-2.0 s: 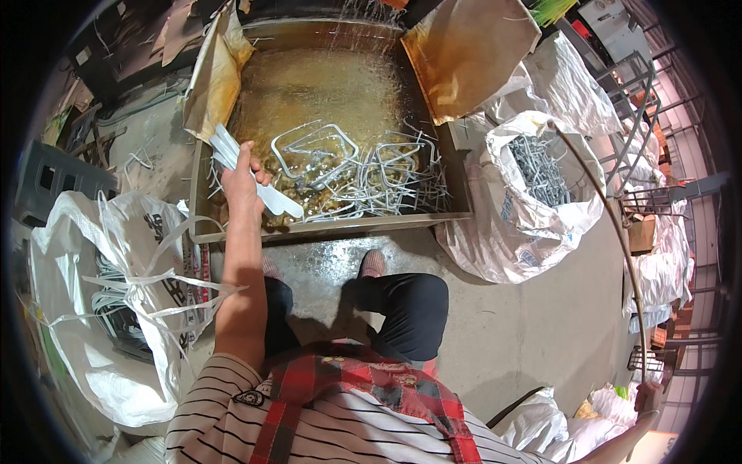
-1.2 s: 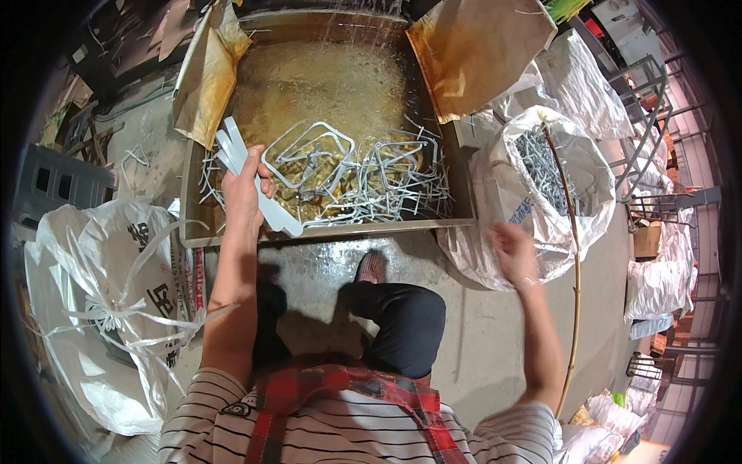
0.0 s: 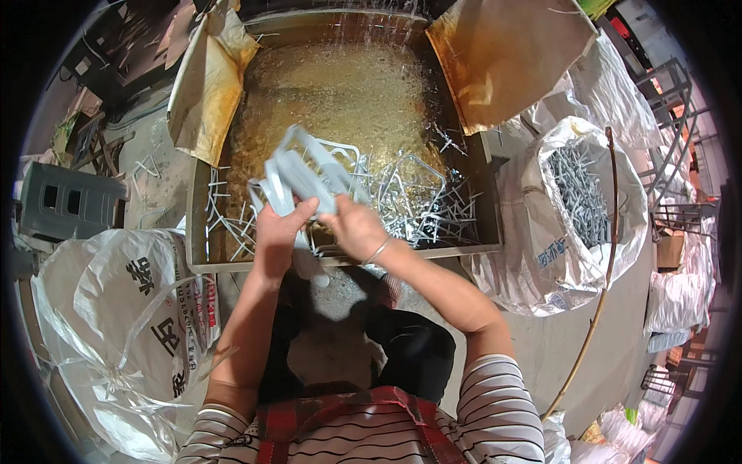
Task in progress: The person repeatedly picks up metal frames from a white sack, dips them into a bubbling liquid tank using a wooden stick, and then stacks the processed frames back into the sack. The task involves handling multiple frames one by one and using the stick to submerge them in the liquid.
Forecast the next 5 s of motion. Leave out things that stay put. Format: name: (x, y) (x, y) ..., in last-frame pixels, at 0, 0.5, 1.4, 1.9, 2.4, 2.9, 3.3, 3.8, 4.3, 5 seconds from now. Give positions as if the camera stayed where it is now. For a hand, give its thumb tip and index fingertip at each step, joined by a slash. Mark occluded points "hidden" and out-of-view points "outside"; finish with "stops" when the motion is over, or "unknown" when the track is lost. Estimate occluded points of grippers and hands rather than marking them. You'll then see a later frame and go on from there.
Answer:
stack of gray frames: (290, 215) (265, 209) (285, 208) (309, 211) (262, 200) (289, 197) (248, 200) (241, 200) (271, 203) (321, 191)
gray rectangular frame: (412, 186) (414, 188) (407, 152) (337, 166) (311, 178) (346, 216) (384, 195) (401, 193) (399, 183) (359, 210)
left hand: (306, 198)/(306, 192) (262, 191)/(258, 185) (302, 198)/(299, 188) (258, 178)/(302, 176) (283, 186)/(281, 183) (314, 208)/(310, 187) (235, 181)/(242, 176) (253, 182)/(253, 180) (248, 181)/(254, 176) (333, 217)/(329, 198)
right hand: (329, 215)/(344, 208) (432, 189)/(435, 190) (403, 168)/(409, 165) (352, 218)/(335, 205) (364, 232)/(347, 206) (350, 162)/(354, 159) (409, 207)/(408, 191) (452, 232)/(444, 213) (450, 230)/(440, 209) (377, 223)/(379, 195)

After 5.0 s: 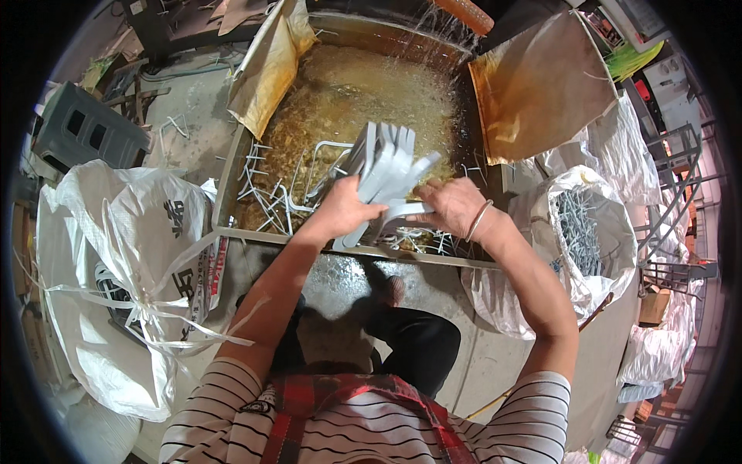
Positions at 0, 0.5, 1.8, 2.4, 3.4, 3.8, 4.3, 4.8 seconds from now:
stack of gray frames: (377, 180) (372, 192) (359, 168) (368, 157) (344, 159) (338, 151) (347, 172) (317, 160)
left hand: (383, 204)/(380, 188) (369, 203)/(369, 182) (314, 156)/(326, 173) (321, 158)/(336, 150) (312, 150)/(318, 135) (307, 159)/(313, 136) (351, 190)/(362, 151) (305, 143)/(312, 139)
right hand: (421, 216)/(425, 193) (432, 184)/(441, 179) (397, 214)/(387, 218) (415, 203)/(413, 206) (426, 209)/(431, 212) (425, 220)/(432, 209) (399, 199)/(394, 150) (400, 205)/(407, 176)

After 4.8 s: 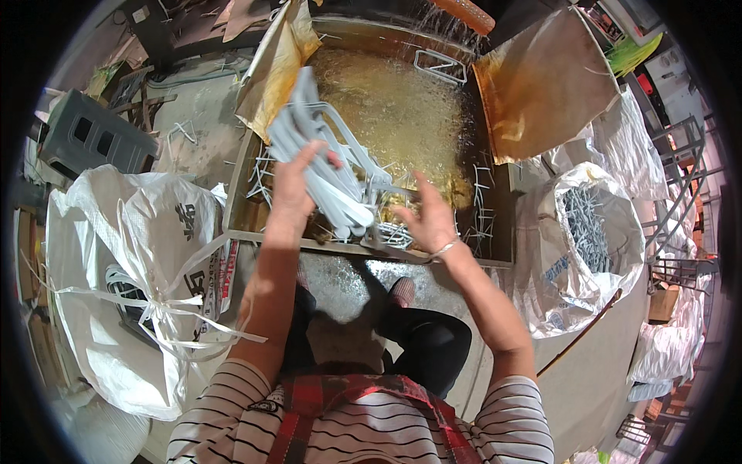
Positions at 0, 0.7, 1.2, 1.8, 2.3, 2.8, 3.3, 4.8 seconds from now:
stack of gray frames: (327, 162) (364, 174) (346, 159) (348, 148) (313, 165) (394, 173) (399, 184) (403, 181)
left hand: (315, 146)/(322, 143) (370, 187)/(368, 176) (294, 155)/(306, 151) (292, 156)/(302, 153) (338, 163)/(331, 153) (399, 233)/(395, 211) (396, 235)/(402, 208) (366, 198)/(350, 174)
right hand: (409, 206)/(416, 177) (401, 180)/(413, 142) (382, 215)/(378, 205) (386, 197)/(380, 204) (430, 265)/(432, 263) (420, 163)/(410, 160) (440, 182)/(430, 182) (423, 191)/(429, 180)

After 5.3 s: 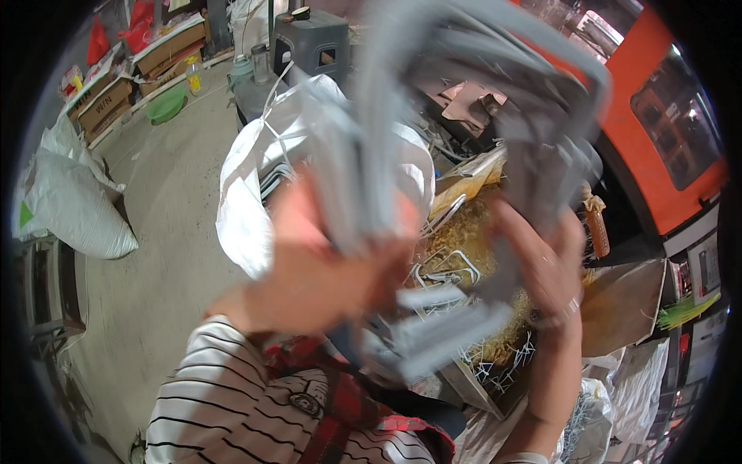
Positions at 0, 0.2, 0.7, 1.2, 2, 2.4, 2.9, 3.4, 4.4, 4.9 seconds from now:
long wooden stick: (573, 418) (573, 418) (573, 418) (573, 418) (573, 418) outside outside (542, 428) (552, 411) (576, 392)
stack of gray frames: (464, 174) (304, 121) (329, 198) (328, 212) (330, 196) stops
gray rectangular frame: hidden hidden hidden hidden (456, 283) (456, 283) (456, 283) (456, 283) (470, 293) (488, 313)
left hand: (418, 232)/(400, 180) (274, 95)/(269, 89) (327, 216)/(346, 205) (341, 218)/(346, 199) (418, 399)/(434, 401) (452, 350)/(458, 344) (443, 340)/(445, 336) (490, 403)/(501, 389) (437, 287)/(437, 290) (441, 284)/(441, 286)
right hand: (511, 219)/(511, 196) (427, 143)/(473, 116) (436, 176)/(439, 184) (422, 185)/(427, 189) outside outside outside (509, 446)/(527, 432) (520, 400)/(519, 381) (546, 428)/(546, 405)

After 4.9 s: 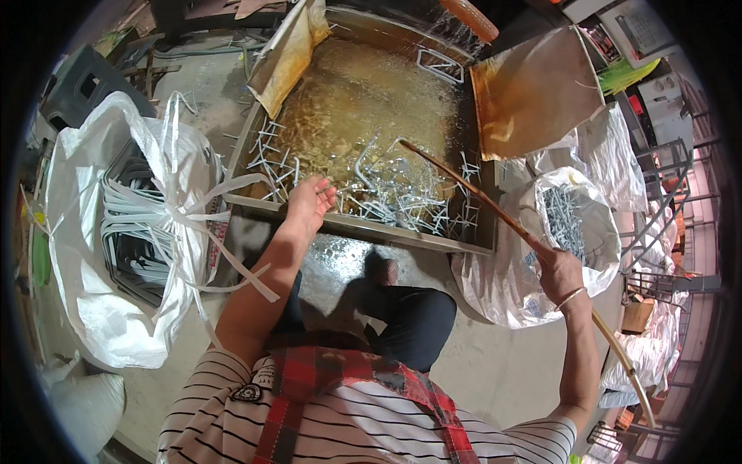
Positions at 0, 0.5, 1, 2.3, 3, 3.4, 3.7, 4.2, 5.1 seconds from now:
long wooden stick: (560, 267) (572, 255) (592, 298) (511, 274) (592, 280) (570, 235) (576, 267) (561, 277) (500, 253)
gray rectangular frame: (388, 172) (418, 175) (437, 188) (396, 178) (358, 167) (358, 167) (358, 167) (353, 167) (353, 143)
left hand: (318, 178)/(321, 179) (317, 179)/(321, 180) (329, 182)/(332, 182) (339, 182)/(342, 181) (343, 186)/(345, 184) (331, 184)/(335, 185) (340, 186)/(342, 188) (341, 184)/(342, 187) (337, 181)/(338, 180)
right hand: (543, 260)/(526, 235) (494, 213)/(496, 219) (528, 253)/(525, 251) (465, 236)/(460, 226) (537, 227)/(521, 204) (501, 195)/(489, 187) (519, 242)/(507, 231) (514, 250)/(500, 231) (448, 209)/(444, 200)

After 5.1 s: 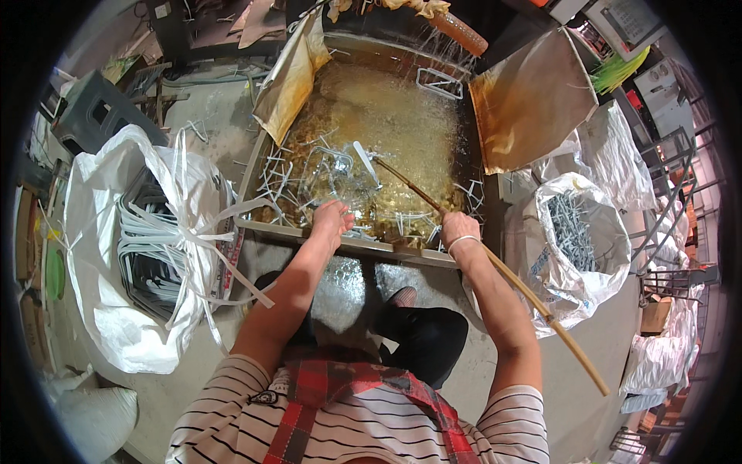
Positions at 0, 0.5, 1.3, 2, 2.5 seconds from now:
long wooden stick: (499, 263) (500, 281) (559, 264) (528, 185) (587, 167)
gray frame with diagonal bar: (439, 84) (439, 84) (439, 84) (439, 84) (477, 67)
left hand: (341, 204)/(343, 203) (344, 206)/(346, 205) (349, 208)/(350, 206) (360, 202)/(360, 205) (364, 241)/(366, 243)
right hand: (449, 225)/(446, 216) (472, 260)/(462, 240) (536, 226)/(529, 207) (481, 130)/(480, 132) (540, 141)/(531, 139)

